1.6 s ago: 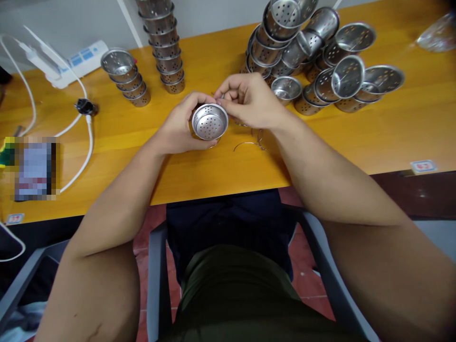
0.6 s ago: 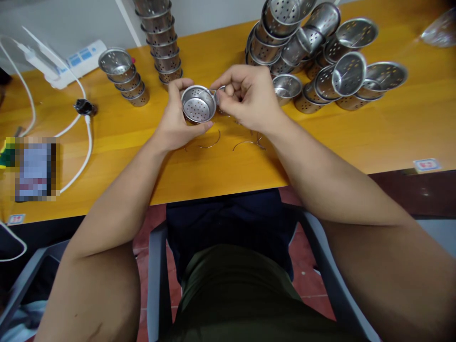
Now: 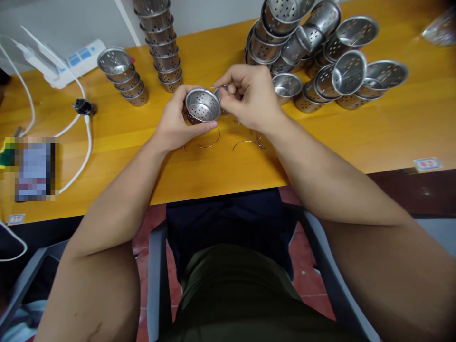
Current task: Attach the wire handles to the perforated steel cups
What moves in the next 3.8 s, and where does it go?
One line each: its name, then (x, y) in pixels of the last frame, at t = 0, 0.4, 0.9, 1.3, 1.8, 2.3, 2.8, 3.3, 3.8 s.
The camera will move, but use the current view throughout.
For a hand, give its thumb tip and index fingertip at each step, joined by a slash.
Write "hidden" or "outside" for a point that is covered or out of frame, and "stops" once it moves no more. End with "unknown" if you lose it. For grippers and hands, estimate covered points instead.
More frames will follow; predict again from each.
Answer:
perforated steel cup: (202, 106) (205, 108) (205, 110) (197, 111) (198, 108) (198, 106) (197, 105) (193, 99) (212, 52)
curved wire handle: (221, 88) (216, 97) (213, 103) (209, 111) (207, 108) (205, 108) (203, 109) (201, 102) hidden
left hand: (215, 120)/(201, 93) (222, 137)/(206, 98) (219, 125)/(204, 102) (215, 119)/(201, 108) (214, 116)/(203, 106) (213, 120)/(200, 101) (210, 119)/(201, 97) (211, 110)/(194, 89) (201, 118)/(187, 79)
right hand: (208, 100)/(216, 99) (202, 105)/(208, 103) (200, 105)/(207, 105) (202, 116)/(203, 111) (205, 116)/(209, 108) (196, 114)/(213, 106) (198, 115)/(211, 111) (207, 103)/(205, 106) (223, 81)/(215, 72)

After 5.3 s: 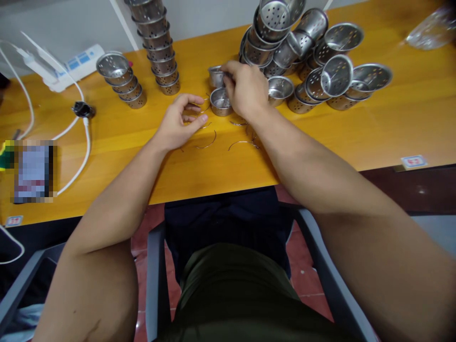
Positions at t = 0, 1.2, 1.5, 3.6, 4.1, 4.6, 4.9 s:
perforated steel cup: (221, 102) (189, 98) (182, 95) (187, 98) (186, 98) (186, 95) (190, 99)
curved wire handle: hidden hidden hidden (242, 124) (233, 119) (223, 96) (216, 86)
left hand: (207, 113)/(201, 105) (206, 116)/(188, 83) (196, 111)/(179, 79) (204, 114)/(187, 85) (205, 115)/(187, 83) (208, 111)/(187, 80) (210, 114)/(190, 84)
right hand: (209, 73)/(215, 78) (198, 106)/(197, 98) (207, 134)/(203, 133) (253, 132)/(256, 132) (238, 121)/(234, 124) (223, 96)/(215, 97) (220, 90)/(215, 93)

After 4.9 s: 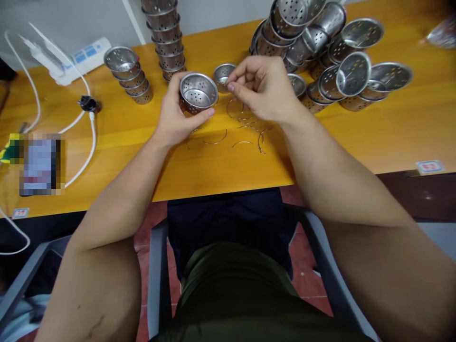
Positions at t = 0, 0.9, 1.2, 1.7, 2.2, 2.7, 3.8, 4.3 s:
perforated steel cup: (198, 94) (196, 90) (202, 97) (209, 105) (209, 106) (211, 106) (203, 105) (202, 104)
curved wire handle: (225, 82) (228, 80) (225, 80) (221, 90) (221, 91) (220, 93) (212, 108) (210, 108)
left hand: (218, 111)/(198, 79) (215, 107)/(198, 70) (218, 109)/(201, 79) (219, 123)/(207, 91) (221, 122)/(208, 91) (222, 123)/(210, 93) (218, 121)/(207, 93) (216, 117)/(207, 93)
right hand: (229, 86)/(223, 89) (232, 86)/(228, 84) (222, 88)/(226, 86) (214, 100)/(223, 97) (209, 100)/(219, 98) (209, 101)/(219, 98) (203, 116)/(217, 106) (206, 116)/(216, 111)

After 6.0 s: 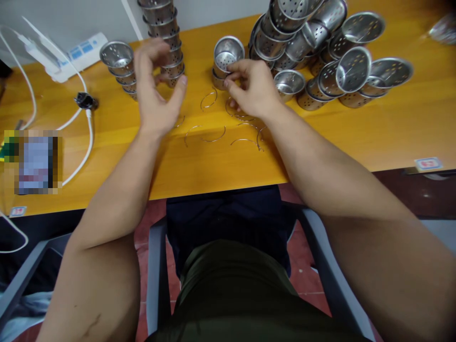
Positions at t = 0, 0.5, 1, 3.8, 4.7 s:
stack of perforated steel cups: (119, 61) (123, 56) (123, 59) (133, 72) (137, 67)
stack of perforated steel cups: (133, 89) (133, 89) (146, 87) (155, 99) (160, 98)
left hand: (162, 103)/(162, 52) (129, 48)/(118, 45) (164, 84)/(136, 101) (150, 95)/(130, 59) (152, 79)/(132, 51)
right hand: (218, 88)/(221, 72) (210, 92)/(221, 74) (211, 88)/(220, 80) (220, 128)/(213, 130) (222, 123)/(214, 123)

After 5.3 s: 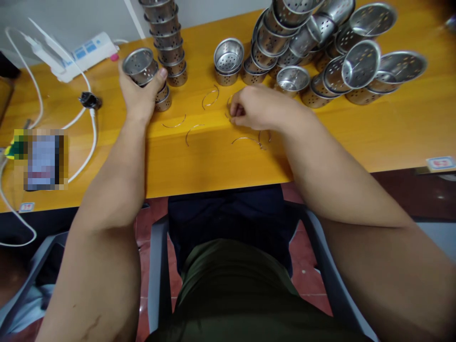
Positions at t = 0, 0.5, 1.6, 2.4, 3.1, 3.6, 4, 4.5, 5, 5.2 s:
stack of perforated steel cups: (140, 67) (134, 58) (168, 71) (178, 80) (196, 88) (201, 97) (202, 98) (207, 99) (206, 101) (202, 103)
stack of perforated steel cups: (162, 99) (154, 90) stops
curved wire handle: hidden hidden (236, 126) (222, 88) (230, 59) (216, 78) (215, 80) (216, 83) (214, 91) (215, 98)
left hand: (159, 81)/(135, 54) (169, 62)/(118, 36) (169, 116)/(157, 47) (192, 112)/(170, 57) (213, 109)/(202, 66) (220, 115)/(208, 80) (221, 115)/(210, 80) (226, 117)/(211, 80) (226, 117)/(211, 86) (219, 110)/(206, 93)
right hand: (236, 119)/(229, 121) (245, 134)/(243, 130) (243, 131)/(237, 127) (220, 98)/(227, 93) (232, 62)/(222, 65) (218, 78)/(208, 83) (216, 81)/(206, 83) (220, 85)/(208, 85) (218, 93)/(210, 92) (207, 93)/(211, 99)

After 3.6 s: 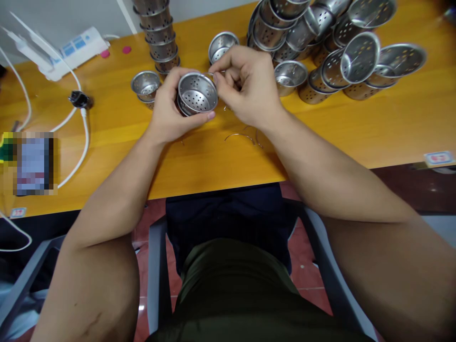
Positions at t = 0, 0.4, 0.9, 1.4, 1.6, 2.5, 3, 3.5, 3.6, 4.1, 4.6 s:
curved wire handle: (211, 75) (211, 78) (212, 81) (209, 89) (210, 96) (203, 104) (205, 107) (206, 103) (206, 101) (210, 94) hidden
left hand: (216, 114)/(203, 77) (218, 114)/(205, 78) (222, 116)/(206, 77) (222, 116)/(206, 84) (215, 108)/(202, 91) (209, 120)/(199, 86) (212, 123)/(201, 86) (212, 113)/(197, 74) (213, 110)/(196, 72) (211, 111)/(200, 68) (214, 113)/(202, 71)
right hand: (213, 76)/(203, 80) (212, 78)/(201, 80) (216, 83)/(203, 83) (213, 91)/(205, 90) (202, 90)/(207, 97) (194, 114)/(210, 105) (196, 120)/(210, 108) (200, 111)/(209, 101) (201, 109)/(207, 95) (213, 95)/(204, 91) (211, 115)/(204, 106)

